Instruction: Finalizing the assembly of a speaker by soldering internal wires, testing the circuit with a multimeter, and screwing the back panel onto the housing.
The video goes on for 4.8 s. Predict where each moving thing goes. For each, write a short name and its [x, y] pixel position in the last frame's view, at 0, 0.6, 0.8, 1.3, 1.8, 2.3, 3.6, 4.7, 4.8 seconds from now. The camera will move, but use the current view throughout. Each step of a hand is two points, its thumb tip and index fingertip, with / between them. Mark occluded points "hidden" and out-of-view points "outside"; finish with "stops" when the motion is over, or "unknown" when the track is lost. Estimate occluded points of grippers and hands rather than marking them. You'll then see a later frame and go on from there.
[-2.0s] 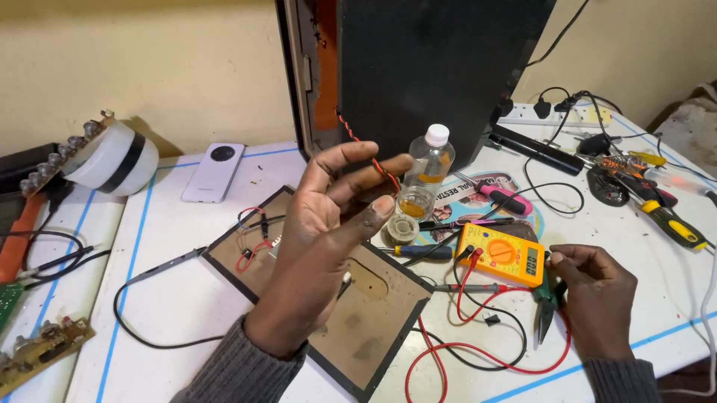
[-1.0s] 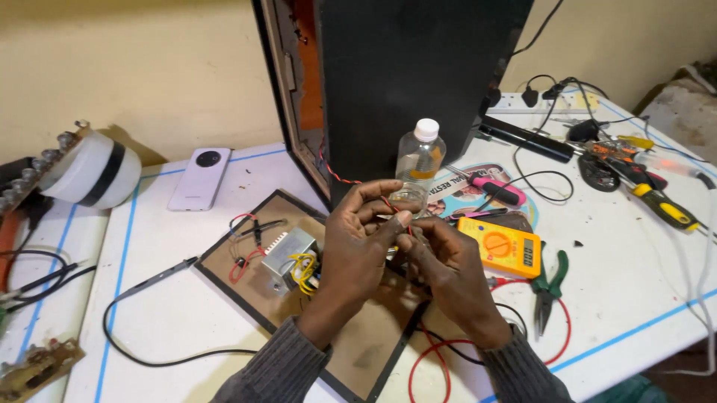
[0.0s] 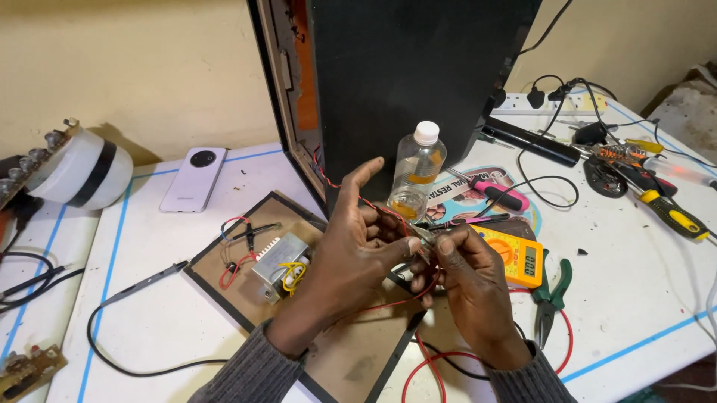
twisted red and black speaker wire: [375, 207] [367, 202] [364, 197] [357, 201] [367, 209] [363, 203] [357, 202] [371, 199] [367, 202]
short thin red and black wire piece: [409, 299] [407, 289] [401, 288] [384, 316] [404, 335] [422, 354] [424, 350] [431, 354] [432, 354]
left hand: [416, 241]/[383, 159] [385, 205]/[395, 188] [384, 208]/[400, 205] [368, 209]/[389, 200] [377, 204]/[384, 200] [393, 209]/[403, 202] [390, 208]/[399, 204] [406, 228]/[422, 215] [397, 235]/[398, 233]
right hand: [445, 240]/[440, 257] [404, 286]/[417, 304] [399, 294]/[418, 314] [376, 327]/[381, 325] [409, 319]/[414, 307] [384, 239]/[384, 263] [422, 255]/[417, 235] [411, 259]/[409, 271] [440, 252]/[424, 227]

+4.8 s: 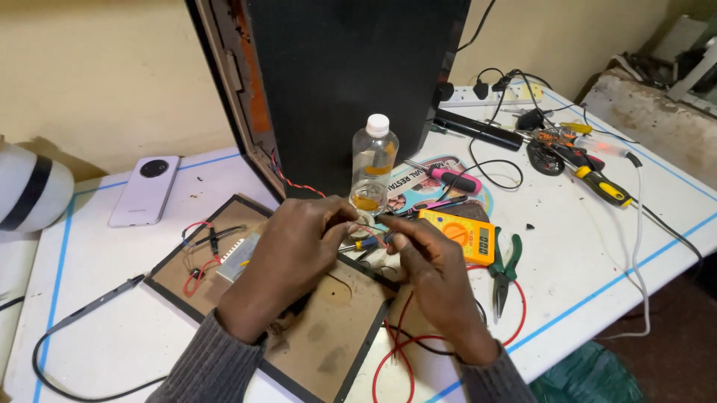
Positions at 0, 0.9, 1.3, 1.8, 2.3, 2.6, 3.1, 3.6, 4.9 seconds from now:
twisted red and black speaker wire: [323, 196] [311, 203] [291, 196] [278, 187] [279, 179] [288, 180] [302, 189] [298, 186] [290, 184]
short thin red and black wire piece: [393, 332] [500, 188] [509, 192] stops
green-handled pliers: [503, 273] [503, 273] [512, 274] [447, 179] [366, 212] [372, 211] [374, 217] [421, 188] [390, 204]
left hand: [354, 225]/[356, 224] [370, 225]/[371, 223] [354, 209]/[364, 211] [345, 198]/[352, 196] [337, 190]/[343, 193] [344, 191]/[348, 197] [353, 212]/[356, 215] [349, 202]/[357, 202] [360, 208]/[362, 198]
right hand: [396, 237]/[380, 216] [538, 236]/[522, 210] [536, 285]/[521, 276] [441, 178]/[441, 179] [367, 233]/[361, 228] [378, 232]/[376, 229] [382, 235]/[391, 234] [383, 205]/[396, 224] [375, 207]/[363, 212]

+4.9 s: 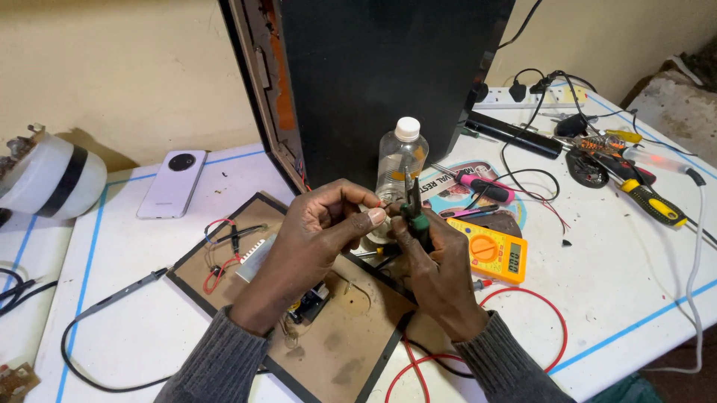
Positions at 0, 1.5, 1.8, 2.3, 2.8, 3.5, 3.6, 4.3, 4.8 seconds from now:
twisted red and black speaker wire: [310, 188] [319, 194] [315, 187] [321, 193] [355, 199] [365, 204] [366, 205] [372, 202] [371, 202]
green-handled pliers: [416, 218] [403, 216] [468, 210] [482, 233] stops
soldering iron with clear handle: [651, 160] [651, 160] [651, 160] [659, 164] [571, 244] [478, 269] [478, 268] [491, 271] [486, 269]
left hand: [382, 218]/[385, 207] [380, 229]/[396, 222] [374, 223]/[387, 205] [387, 225]/[395, 216] [362, 202]/[368, 196] [372, 215]/[368, 211] [373, 216]/[370, 211] [370, 206]/[376, 205] [370, 205]/[370, 210]
right hand: [399, 216]/[385, 220] [433, 195]/[439, 242] [480, 219]/[506, 232] [667, 159]/[656, 172] [574, 234]/[590, 239] [477, 275]/[482, 255] [474, 273]/[480, 253] [486, 271]/[495, 254] [484, 271]/[491, 253]

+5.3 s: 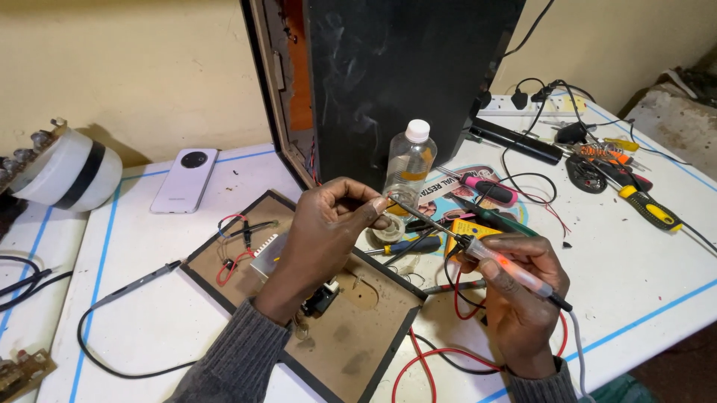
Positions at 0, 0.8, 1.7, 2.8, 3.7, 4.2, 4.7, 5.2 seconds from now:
twisted red and black speaker wire: [384, 197] [337, 186] [346, 197] [355, 175] stops
soldering iron with clear handle: [494, 259] [444, 183] [440, 204] [487, 228] [479, 228] [481, 225] [481, 227] [492, 220]
left hand: [385, 202]/[382, 205] [393, 210]/[393, 216] [392, 230]/[408, 231] [360, 181]/[364, 189] stops
right hand: [488, 262]/[492, 247] [418, 207]/[416, 191] [420, 223]/[405, 208] [485, 231]/[474, 216] [477, 228]/[465, 214] [481, 226]/[469, 215] [481, 228]/[466, 215] [495, 219]/[487, 195]

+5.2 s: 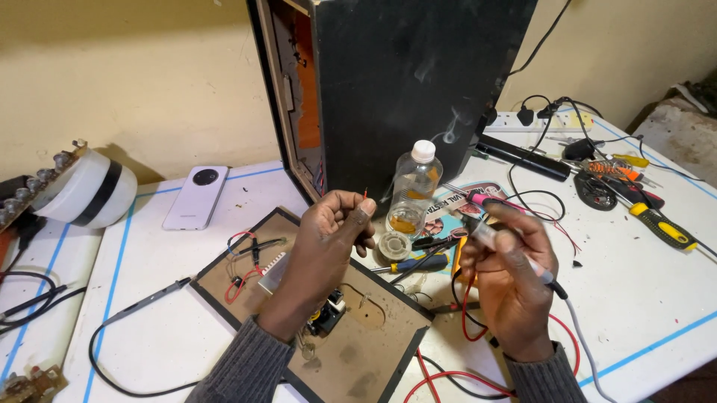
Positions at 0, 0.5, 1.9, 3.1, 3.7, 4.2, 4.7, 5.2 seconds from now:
twisted red and black speaker wire: [365, 196] [354, 214] [411, 228] [329, 219] [320, 246] stops
soldering iron with clear handle: [499, 243] [447, 263] [665, 183] stops
red multimeter probe with lead: [456, 308] [456, 308] [456, 308] [494, 322] [432, 350] [441, 356] [565, 308] [396, 396]
black multimeter probe with lead: [148, 299] [148, 299] [148, 299] [148, 299] [148, 299] [148, 299] [213, 378] [213, 343]
speaker back panel with transformer: [308, 315] [308, 315] [308, 315] [308, 315] [308, 315] [306, 317] [297, 318] [283, 318]
left hand: [372, 204]/[374, 213] [409, 239]/[405, 251] [404, 244]/[398, 250] [391, 234]/[384, 249] [384, 298]/[409, 283] [449, 288]/[419, 304] [453, 273]/[401, 313] [448, 256]/[381, 301]
right hand: [502, 240]/[494, 215] [417, 252]/[424, 238] [604, 209]/[605, 211] [496, 315]/[484, 308] [426, 364]/[420, 342] [460, 377]/[447, 343] [582, 324]/[568, 292] [389, 391]/[380, 368]

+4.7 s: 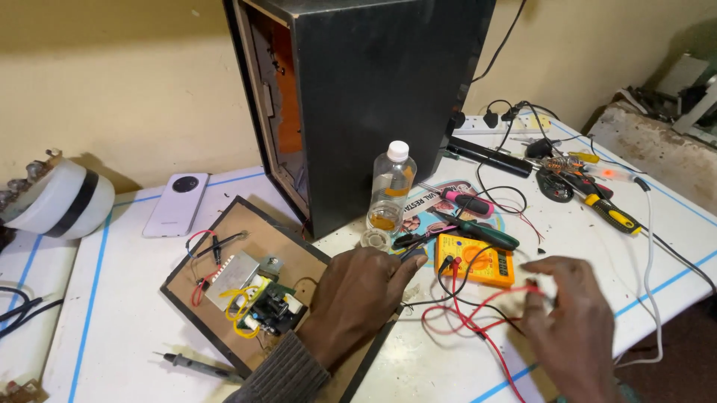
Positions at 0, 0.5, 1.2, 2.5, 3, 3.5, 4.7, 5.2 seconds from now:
yellow multimeter: [475, 261] [475, 261] [475, 261] [409, 247] [386, 256] stops
red multimeter probe with lead: [527, 289] [378, 386] [608, 327] [438, 305] [449, 286] [445, 281] [449, 272] [447, 232]
black multimeter probe with lead: [202, 366] [197, 343] [556, 329] [396, 318] [396, 318] [396, 318] [338, 219] [334, 260]
left hand: [424, 259]/[378, 299] [417, 242]/[358, 287] [419, 268]/[396, 299] [354, 313]/[358, 297] [333, 321]/[360, 292] [335, 272]/[344, 261] [299, 253]/[326, 238] [301, 259]/[307, 274]
right hand: [538, 299]/[525, 271] [371, 377]/[362, 356] [597, 280]/[593, 272] [421, 295]/[416, 290] [427, 275]/[412, 269] [418, 275]/[411, 270] [424, 268]/[424, 269] [478, 209]/[435, 212]

